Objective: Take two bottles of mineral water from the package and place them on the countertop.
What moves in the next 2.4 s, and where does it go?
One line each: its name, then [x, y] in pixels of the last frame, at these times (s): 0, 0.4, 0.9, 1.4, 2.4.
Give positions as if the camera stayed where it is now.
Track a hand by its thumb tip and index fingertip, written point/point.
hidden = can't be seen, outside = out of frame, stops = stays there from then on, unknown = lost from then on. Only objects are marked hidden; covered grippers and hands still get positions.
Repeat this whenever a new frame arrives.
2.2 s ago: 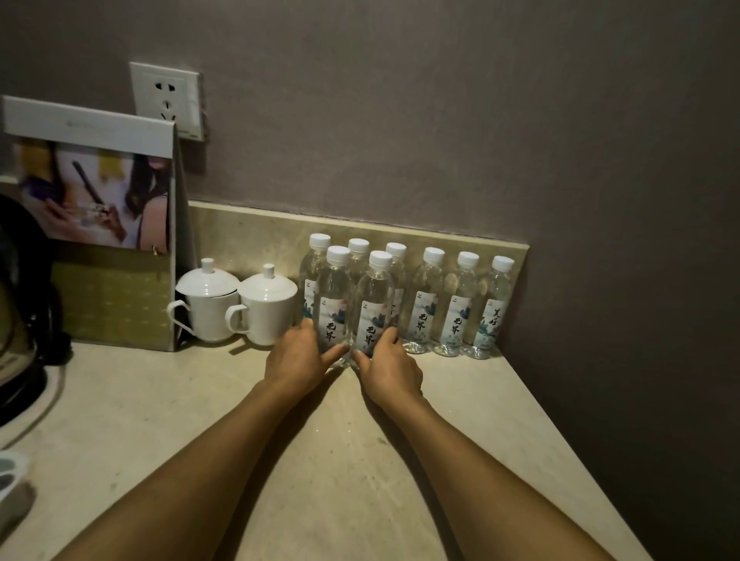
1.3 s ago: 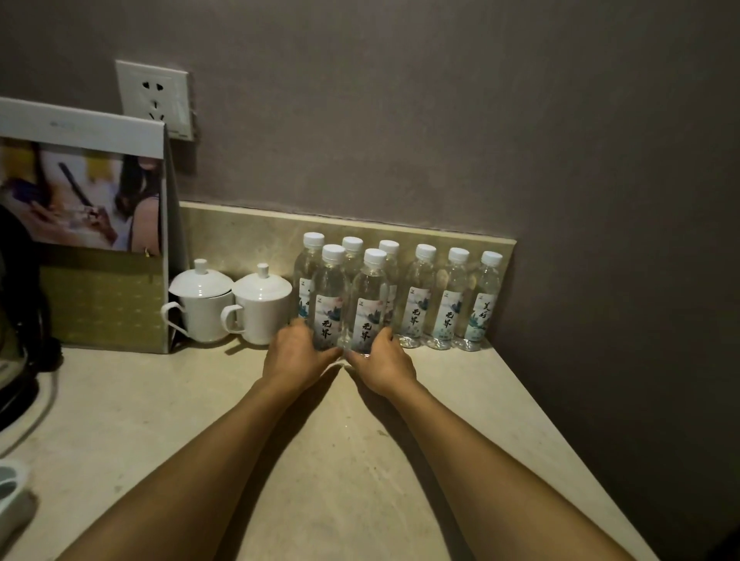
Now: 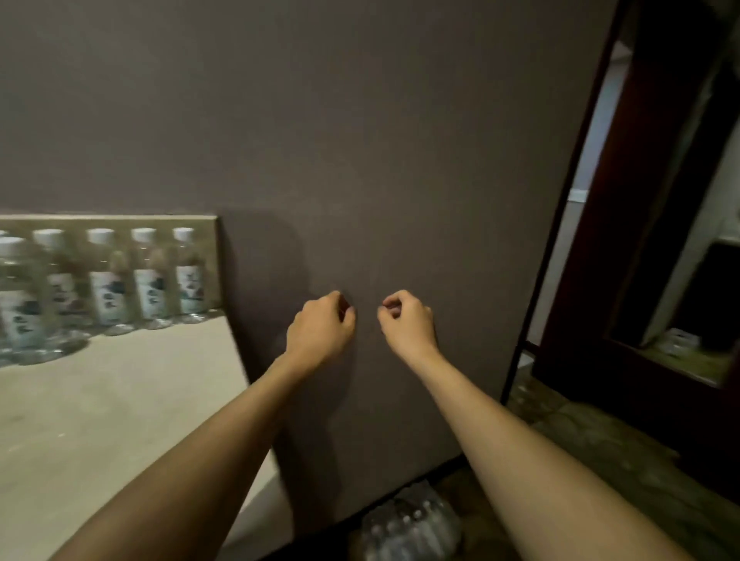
left hand: [354, 306]/[348, 311] [463, 316]/[456, 319] [468, 317]/[464, 320] [451, 323]/[449, 329] [441, 421]/[442, 429]
right hand: [383, 308]/[384, 306] [487, 323]/[485, 322] [490, 328]/[488, 323] [469, 335]/[466, 329] [459, 428]/[458, 425]

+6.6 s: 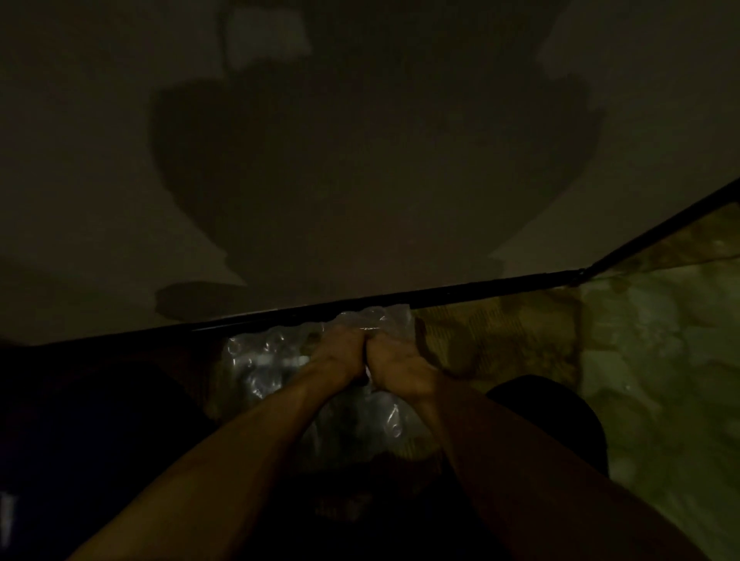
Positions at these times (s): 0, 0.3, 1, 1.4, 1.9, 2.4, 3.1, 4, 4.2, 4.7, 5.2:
left hand: [363, 349]/[361, 340] [351, 346]/[342, 331] unknown

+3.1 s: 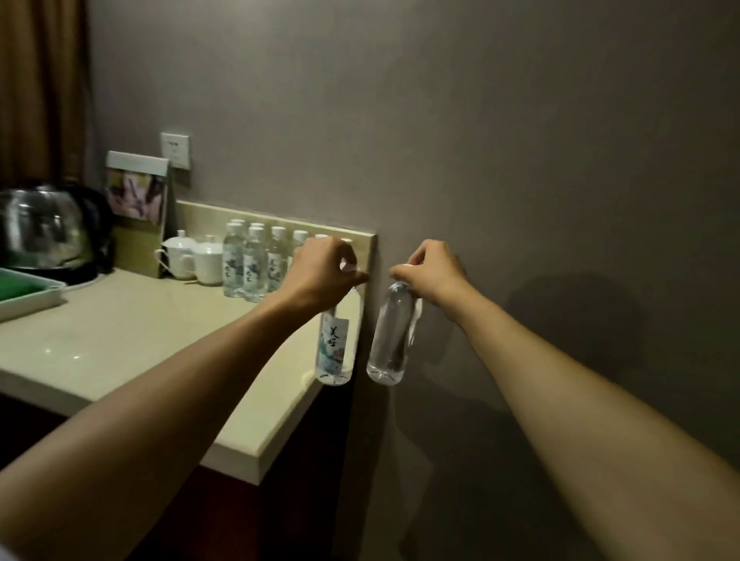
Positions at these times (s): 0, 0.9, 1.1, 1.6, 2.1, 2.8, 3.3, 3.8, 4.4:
clear water bottle with white cap: [339, 327] [255, 322] [253, 320] [258, 318] [260, 297] [269, 274] [267, 269] [272, 267] [279, 266]
clear water bottle with white cap: [394, 329] [289, 323] [287, 321] [290, 316] [288, 295] [294, 275] [287, 273] [293, 270] [296, 269]
left hand: [370, 273]/[353, 268] [283, 287]/[267, 281] [286, 328]/[257, 290] [275, 368]/[257, 340] [278, 339]/[255, 319] [280, 309]/[272, 295] [277, 300]/[266, 300] [283, 292]/[271, 296] [287, 291]/[274, 297]
right hand: [389, 269]/[407, 268] [282, 253]/[297, 279] [268, 274]/[299, 296] [283, 340]/[310, 318] [279, 315]/[309, 293] [287, 302]/[310, 294] [285, 301]/[308, 300] [292, 297]/[313, 298] [295, 296]/[316, 295]

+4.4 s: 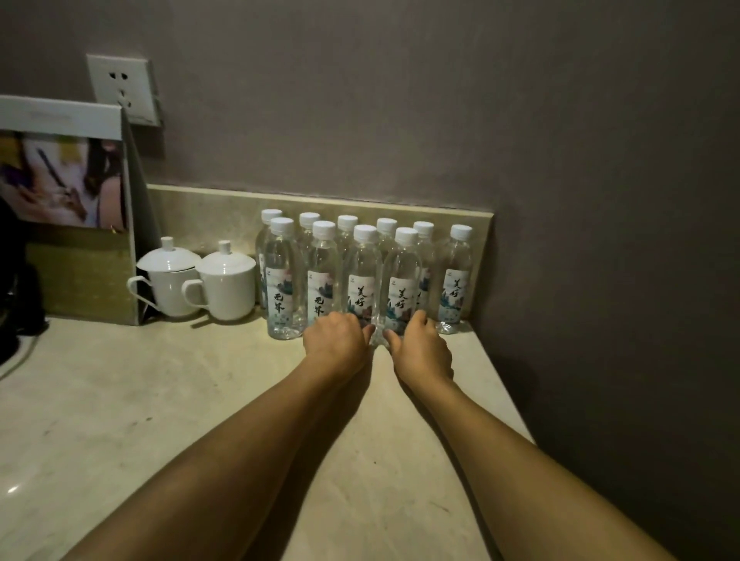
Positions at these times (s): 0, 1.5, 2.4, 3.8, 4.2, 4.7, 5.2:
clear water bottle with white cap: [362, 286] [362, 285] [361, 284] [377, 285] [377, 285] hidden hidden
left hand: [371, 320]/[345, 331] [371, 321]/[352, 330] [370, 323]/[353, 333] [517, 284]/[495, 314] outside outside outside
right hand: [388, 327]/[414, 318] [391, 328]/[417, 323] [391, 329]/[416, 321] [530, 298]/[551, 295] outside outside outside

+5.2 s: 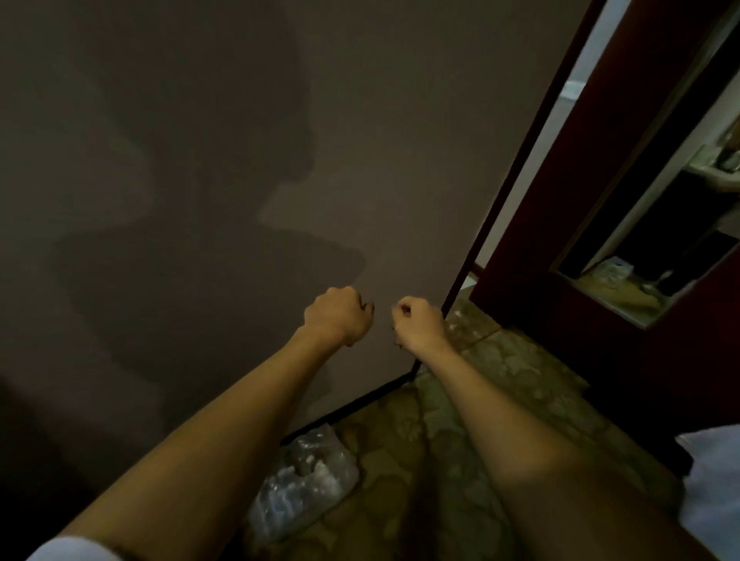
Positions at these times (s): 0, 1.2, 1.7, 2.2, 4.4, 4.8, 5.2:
clear water bottle with white cap: hidden hidden hidden hidden hidden [306, 459] [307, 433]
clear water bottle with white cap: hidden hidden hidden hidden hidden [319, 448] [325, 423]
left hand: [371, 301]/[355, 321] [330, 419]/[330, 437] [314, 441]/[317, 450] [304, 457]/[303, 460] [315, 472]/[303, 455] [311, 458]/[303, 447] [311, 427]/[301, 426]
right hand: [391, 304]/[389, 321] [351, 420]/[343, 421] [322, 442]/[317, 445] [307, 460]/[305, 461] [318, 447]/[313, 440] [316, 446]/[311, 437] [321, 414]/[320, 413]

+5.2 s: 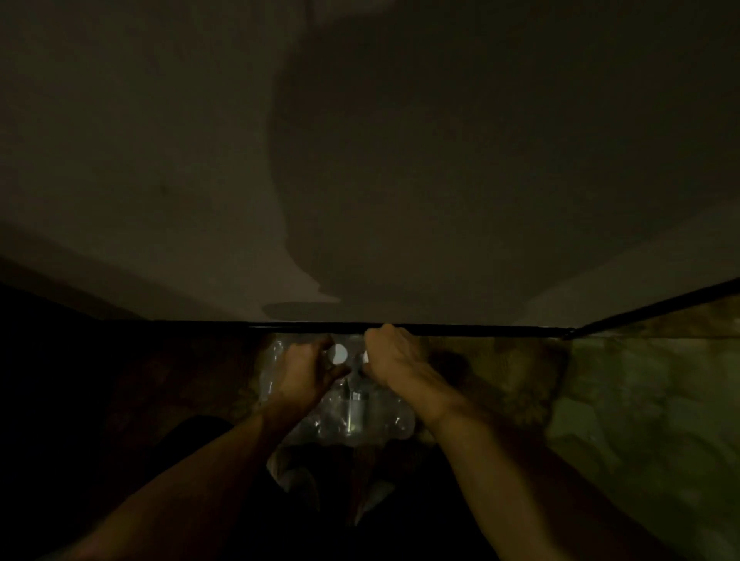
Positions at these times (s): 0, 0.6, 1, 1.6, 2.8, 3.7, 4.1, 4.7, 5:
clear water bottle with white cap: [336, 370] [310, 296] hidden hidden hidden hidden hidden hidden hidden
clear water bottle with white cap: [371, 372] [401, 302] hidden hidden hidden hidden hidden hidden hidden
left hand: [347, 364]/[333, 351] [341, 259]/[308, 236] unknown
right hand: [371, 355]/[372, 349] [388, 254]/[399, 246] unknown

